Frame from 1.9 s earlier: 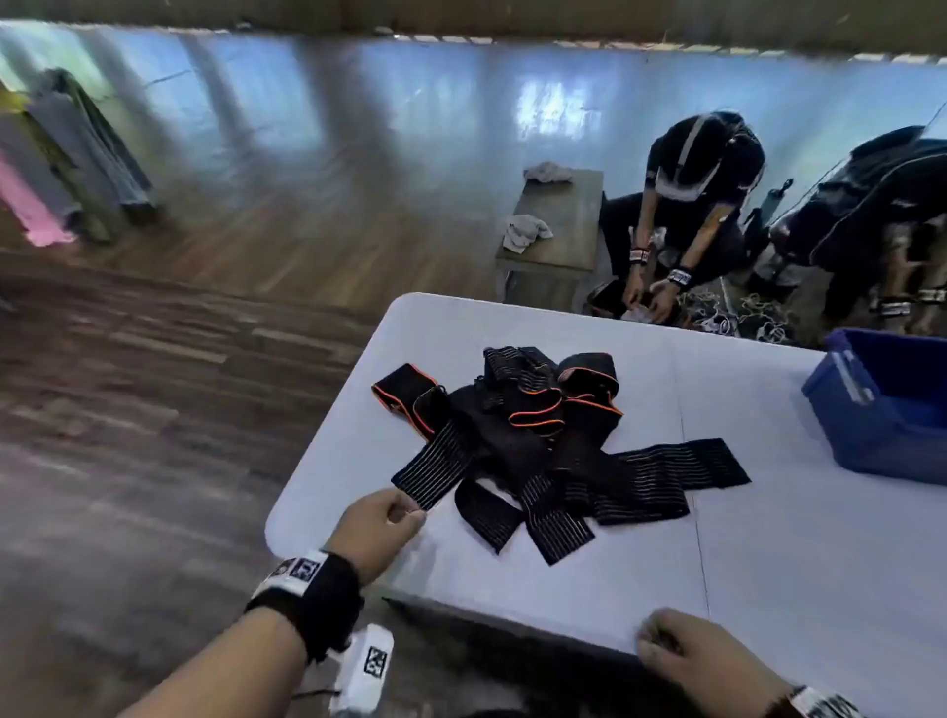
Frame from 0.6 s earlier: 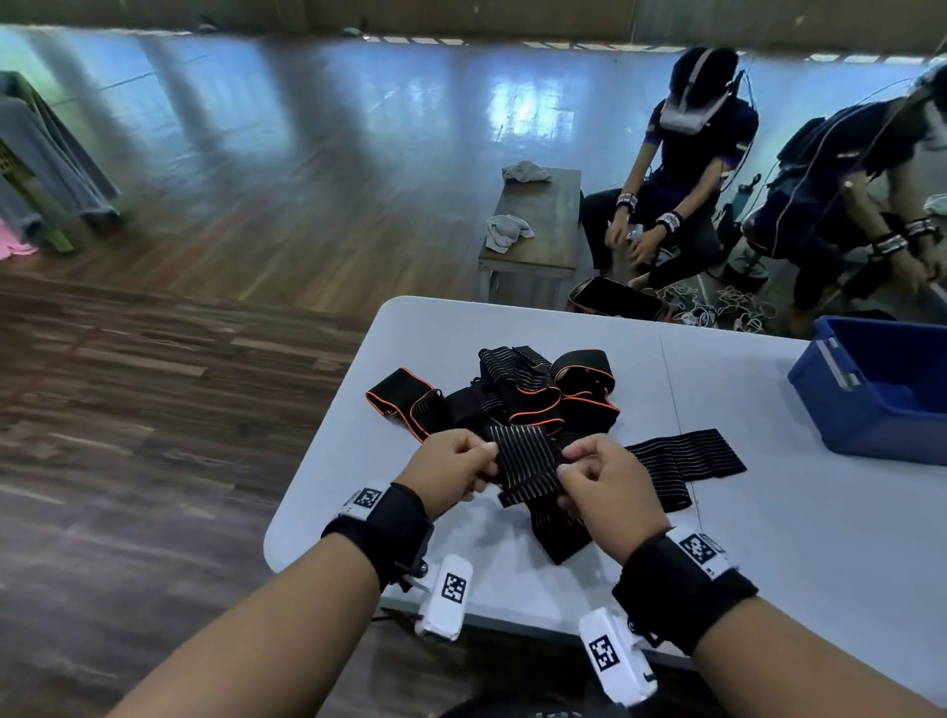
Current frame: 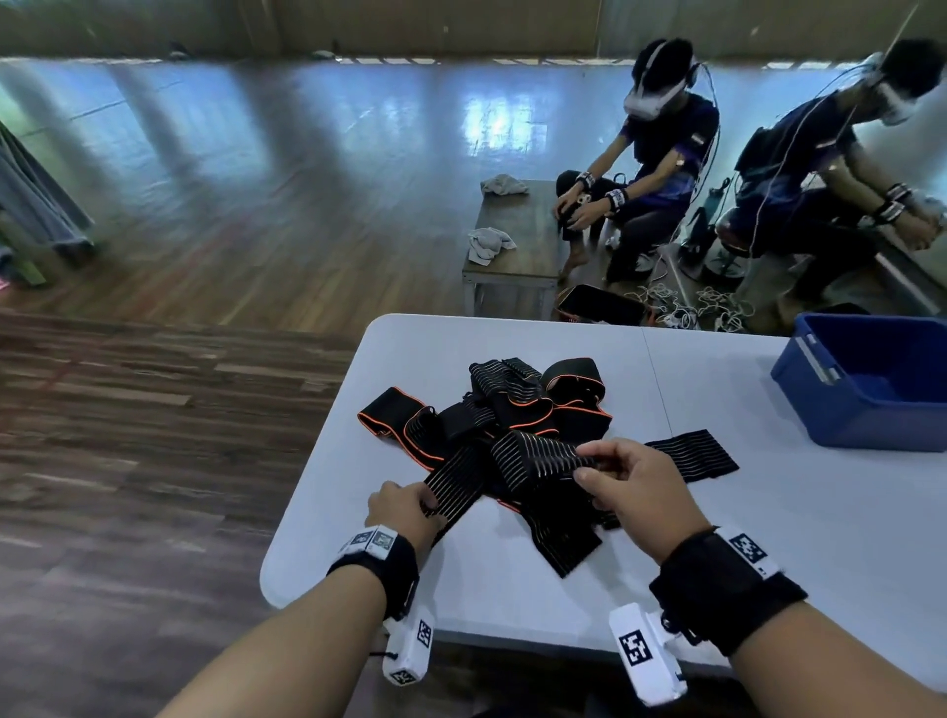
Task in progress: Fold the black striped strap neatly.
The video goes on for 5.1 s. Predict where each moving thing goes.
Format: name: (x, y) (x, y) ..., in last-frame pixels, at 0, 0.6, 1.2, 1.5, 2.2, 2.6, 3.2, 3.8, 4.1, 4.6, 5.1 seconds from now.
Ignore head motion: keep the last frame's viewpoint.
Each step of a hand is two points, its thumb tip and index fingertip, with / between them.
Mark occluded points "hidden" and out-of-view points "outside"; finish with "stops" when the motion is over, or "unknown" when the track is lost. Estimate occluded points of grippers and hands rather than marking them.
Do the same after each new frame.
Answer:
black striped strap: (518, 466) (560, 403) (766, 328) (842, 338) (839, 352) (805, 342) (833, 329) (943, 361) (893, 350) (823, 484) (815, 479)
left hand: (442, 516)/(435, 507) (495, 358)/(501, 355) (806, 114)/(824, 156) outside/(912, 188) (864, 231)/(892, 199) (830, 229)/(864, 222) (883, 198)/(869, 194) outside (919, 260)/outside (777, 340)/(788, 319) (736, 359)/(733, 342)
right hand: (580, 476)/(576, 456) (650, 335)/(654, 322) (857, 218)/(874, 185) (922, 237)/outside (903, 242)/outside (878, 231)/(903, 222) (882, 282)/(925, 262) outside (888, 441)/(900, 412) (884, 587)/(869, 551) (876, 571)/(886, 549)

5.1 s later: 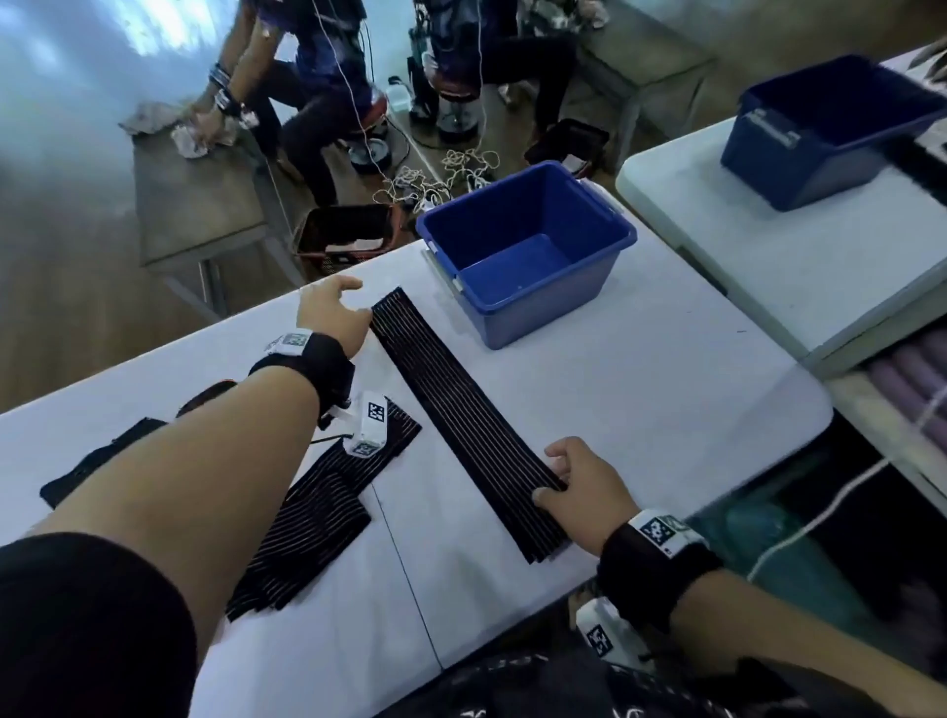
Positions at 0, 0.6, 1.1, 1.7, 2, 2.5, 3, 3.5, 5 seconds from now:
black striped strap: (466, 422) (437, 429) (437, 429) (438, 433) (436, 438) (441, 461) (442, 466) (440, 468) (429, 443)
left hand: (368, 309)/(362, 287) (357, 518)/(355, 480) (443, 520)/(441, 502) (483, 589)/(464, 528) (470, 585)/(469, 552) (451, 555)/(444, 540) (452, 575)/(449, 551) (484, 633)/(464, 563) (458, 555)/(440, 528)
right hand: (537, 489)/(544, 455) (494, 499)/(489, 478) (508, 491)/(489, 477) (507, 582)/(479, 519) (515, 569)/(493, 538) (496, 538)/(484, 515) (485, 542)/(473, 515) (479, 544)/(486, 534) (483, 544)/(478, 523)

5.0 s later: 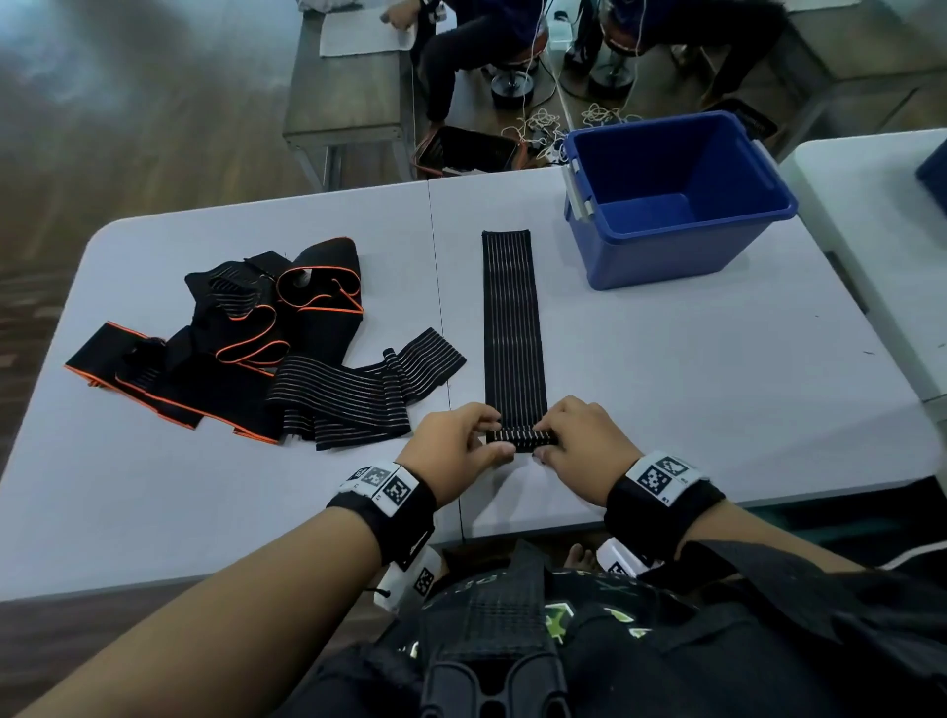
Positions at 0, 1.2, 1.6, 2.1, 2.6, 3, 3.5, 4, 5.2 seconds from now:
black striped strap: (513, 343) (526, 342) (526, 341) (530, 336) (518, 378) (520, 381) (520, 379) (516, 370) (514, 374)
left hand: (511, 446)/(499, 420) (489, 401)/(501, 385) (492, 425)/(501, 378) (497, 399)/(493, 400) (509, 417)/(484, 440) (510, 416)/(501, 417) (507, 443)/(506, 406) (498, 393)/(483, 428) (500, 418)/(494, 361)
right hand: (534, 447)/(533, 431) (547, 411)/(552, 397) (535, 441)/(546, 385) (535, 404)/(550, 412) (541, 404)/(563, 416) (549, 408)/(551, 402) (539, 451)/(546, 410) (556, 403)/(558, 419) (533, 423)/(536, 373)

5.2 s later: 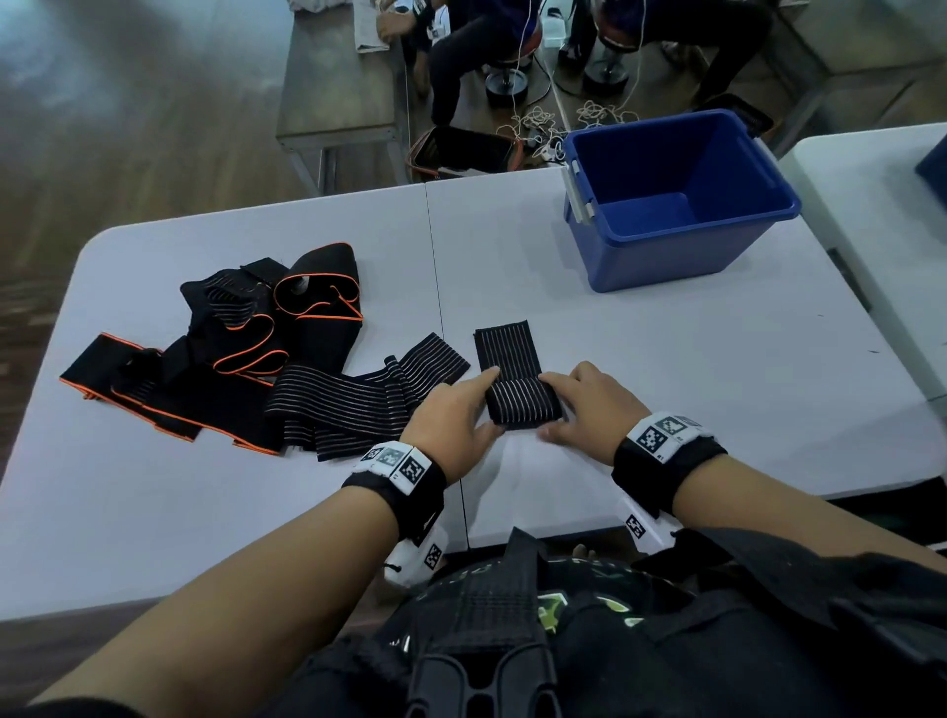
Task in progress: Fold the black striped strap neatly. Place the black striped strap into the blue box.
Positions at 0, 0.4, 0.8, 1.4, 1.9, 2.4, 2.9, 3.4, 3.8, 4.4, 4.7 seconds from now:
black striped strap: (516, 380) (515, 376) (513, 383) (578, 356) (720, 331) (728, 327) (743, 328) stops
black striped strap: (360, 404) (360, 404) (360, 404) (360, 404) (360, 404) (360, 404) (360, 404) (373, 394) (385, 408) (337, 385) (328, 388)
left hand: (503, 426)/(496, 367) (493, 366)/(475, 365) (495, 374)/(477, 379) (572, 362)/(561, 359) (754, 363)/(745, 341) (694, 353)/(694, 344) (509, 361)/(504, 346) (386, 400)/(362, 360) (339, 365)/(347, 346) (263, 321)/(291, 304) (248, 306)/(274, 288)
right hand: (537, 430)/(539, 379) (533, 373)/(569, 400) (530, 376)/(553, 373) (611, 361)/(623, 348) (769, 353)/(776, 329) (783, 335)/(779, 325) (599, 378)/(596, 373) (529, 390)/(528, 387) (455, 396)/(448, 386) (371, 438)/(355, 368) (364, 409)/(360, 368)

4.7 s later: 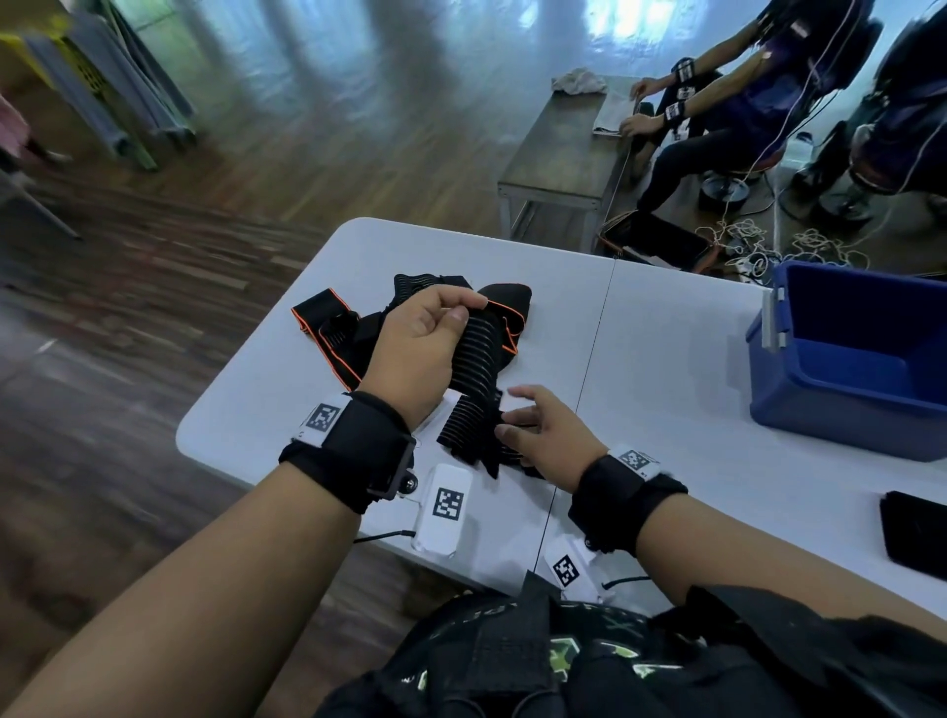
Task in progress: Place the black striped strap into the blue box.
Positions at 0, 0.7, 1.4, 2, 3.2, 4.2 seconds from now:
black striped strap: (476, 397) (502, 398) (579, 407) (578, 408) (594, 371) (714, 327)
left hand: (457, 312)/(482, 306) (457, 318)/(480, 314) (573, 460)/(552, 442) (521, 422)/(540, 414) (575, 304)/(583, 274) (704, 303)/(655, 256)
right hand: (494, 427)/(503, 393) (555, 422)/(563, 402) (720, 406)/(716, 395) (710, 439)/(684, 418) (684, 315)/(682, 307) (777, 236)/(818, 190)

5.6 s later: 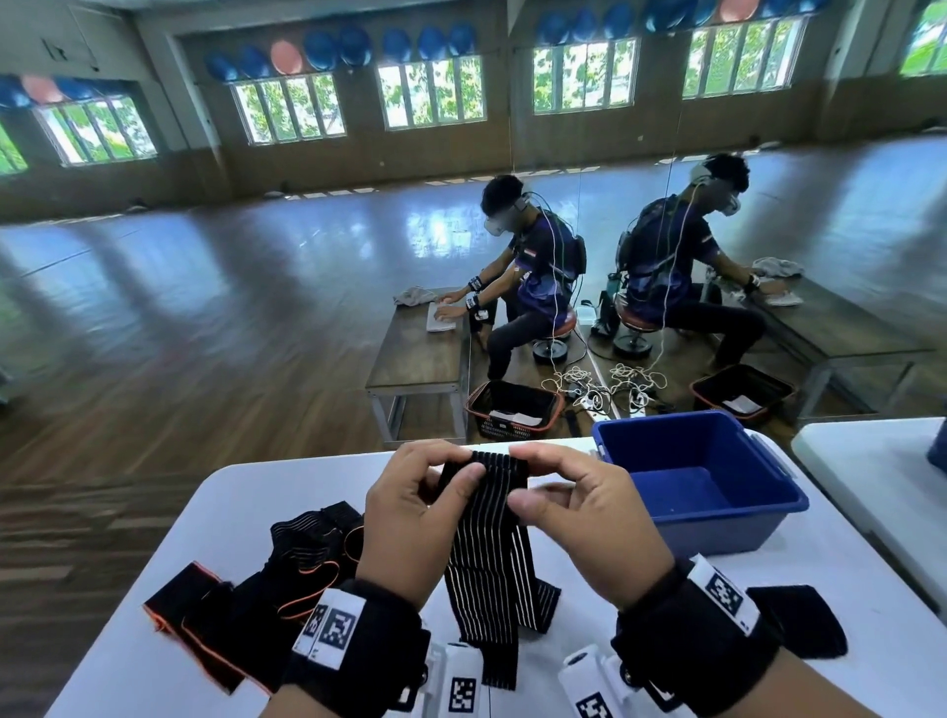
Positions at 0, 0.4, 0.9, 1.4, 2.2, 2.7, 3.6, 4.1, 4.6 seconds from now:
black striped strap: (491, 560) (487, 564) (510, 578) (555, 575) (601, 568) (544, 563) (531, 608) (531, 622) (534, 637)
left hand: (476, 468)/(470, 459) (469, 456)/(462, 464) (493, 471)/(499, 461) (504, 483)/(497, 469) (559, 488)/(557, 462) (498, 442)/(492, 431) outside outside outside
right hand: (517, 500)/(511, 454) (496, 540)/(504, 441) (522, 510)/(515, 440) (575, 480)/(586, 450) (632, 498)/(621, 449) (554, 442)/(543, 415) outside outside outside

